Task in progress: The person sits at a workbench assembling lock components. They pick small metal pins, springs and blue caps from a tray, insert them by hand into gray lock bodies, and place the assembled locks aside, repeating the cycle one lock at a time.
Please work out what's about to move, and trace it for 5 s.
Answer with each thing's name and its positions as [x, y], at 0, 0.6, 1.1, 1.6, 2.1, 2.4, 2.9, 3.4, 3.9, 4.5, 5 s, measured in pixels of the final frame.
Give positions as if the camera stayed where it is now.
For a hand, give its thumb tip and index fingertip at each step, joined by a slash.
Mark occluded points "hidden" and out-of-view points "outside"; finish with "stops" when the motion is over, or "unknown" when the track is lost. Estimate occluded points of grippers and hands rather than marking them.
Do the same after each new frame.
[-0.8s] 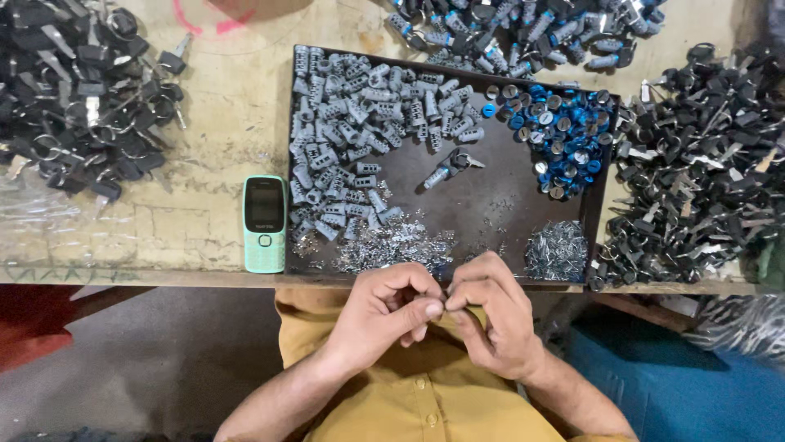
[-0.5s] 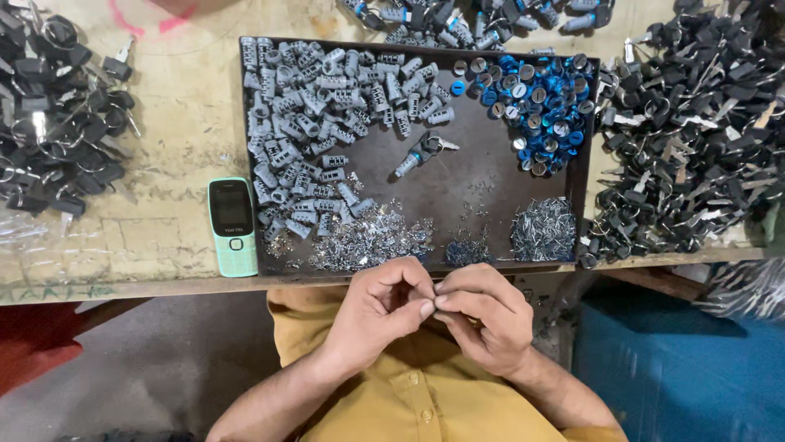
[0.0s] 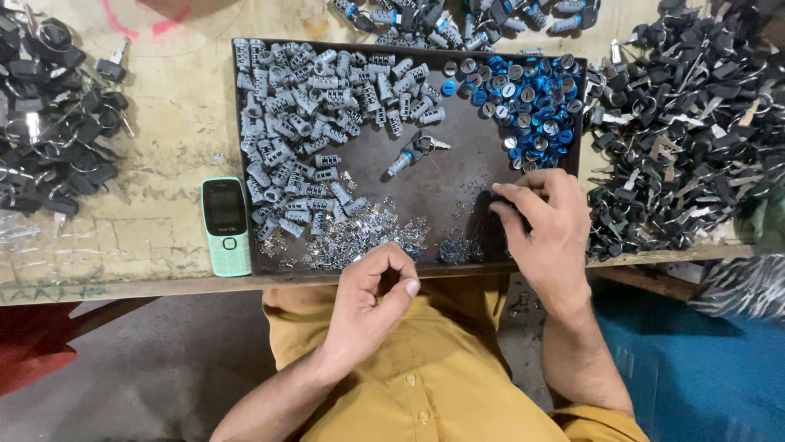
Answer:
left hand: [412, 284]/[405, 286] [408, 279]/[402, 284] [435, 287]/[429, 288] [444, 285]/[439, 287] [444, 298]/[438, 291] [441, 287]/[435, 289] [444, 281]/[438, 284] [448, 286]/[440, 287] [448, 287]/[440, 287] [443, 276]/[442, 280] [444, 282]/[440, 282]
right hand: [498, 205]/[500, 188] [497, 190]/[497, 182] [474, 277]/[474, 272] [458, 289]/[458, 284] [458, 292]/[459, 285] [537, 240]/[542, 217] [581, 233]/[580, 217] [556, 242]/[560, 229] [590, 220]/[588, 229] [452, 283]/[467, 280] [449, 286]/[463, 278]

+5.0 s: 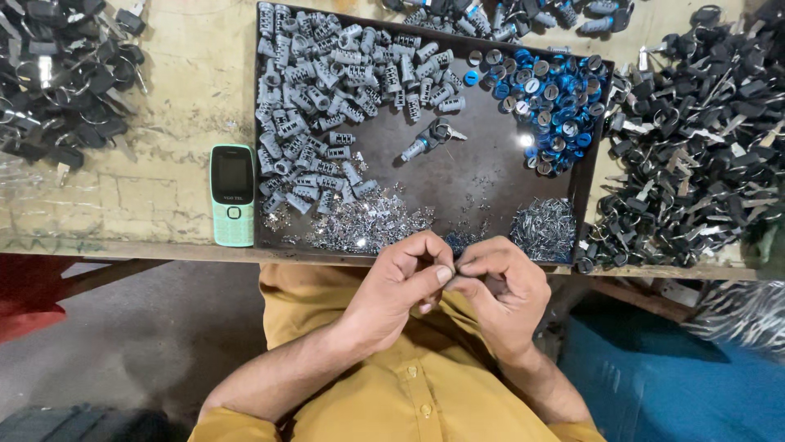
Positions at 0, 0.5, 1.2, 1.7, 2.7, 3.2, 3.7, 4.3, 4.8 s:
gray lock body: [365, 189] [365, 189] [415, 249] [428, 266] stops
left hand: [448, 271]/[445, 271] [383, 261]/[377, 263] [384, 263]/[377, 266] [411, 263]/[401, 265] [415, 268]/[401, 265] [418, 260]/[405, 264] [423, 263]/[413, 266] stops
right hand: [453, 276]/[468, 269] [412, 200]/[408, 186] [416, 255]/[403, 230] [438, 264]/[421, 244] [438, 264]/[426, 244] [444, 264]/[433, 244] stops

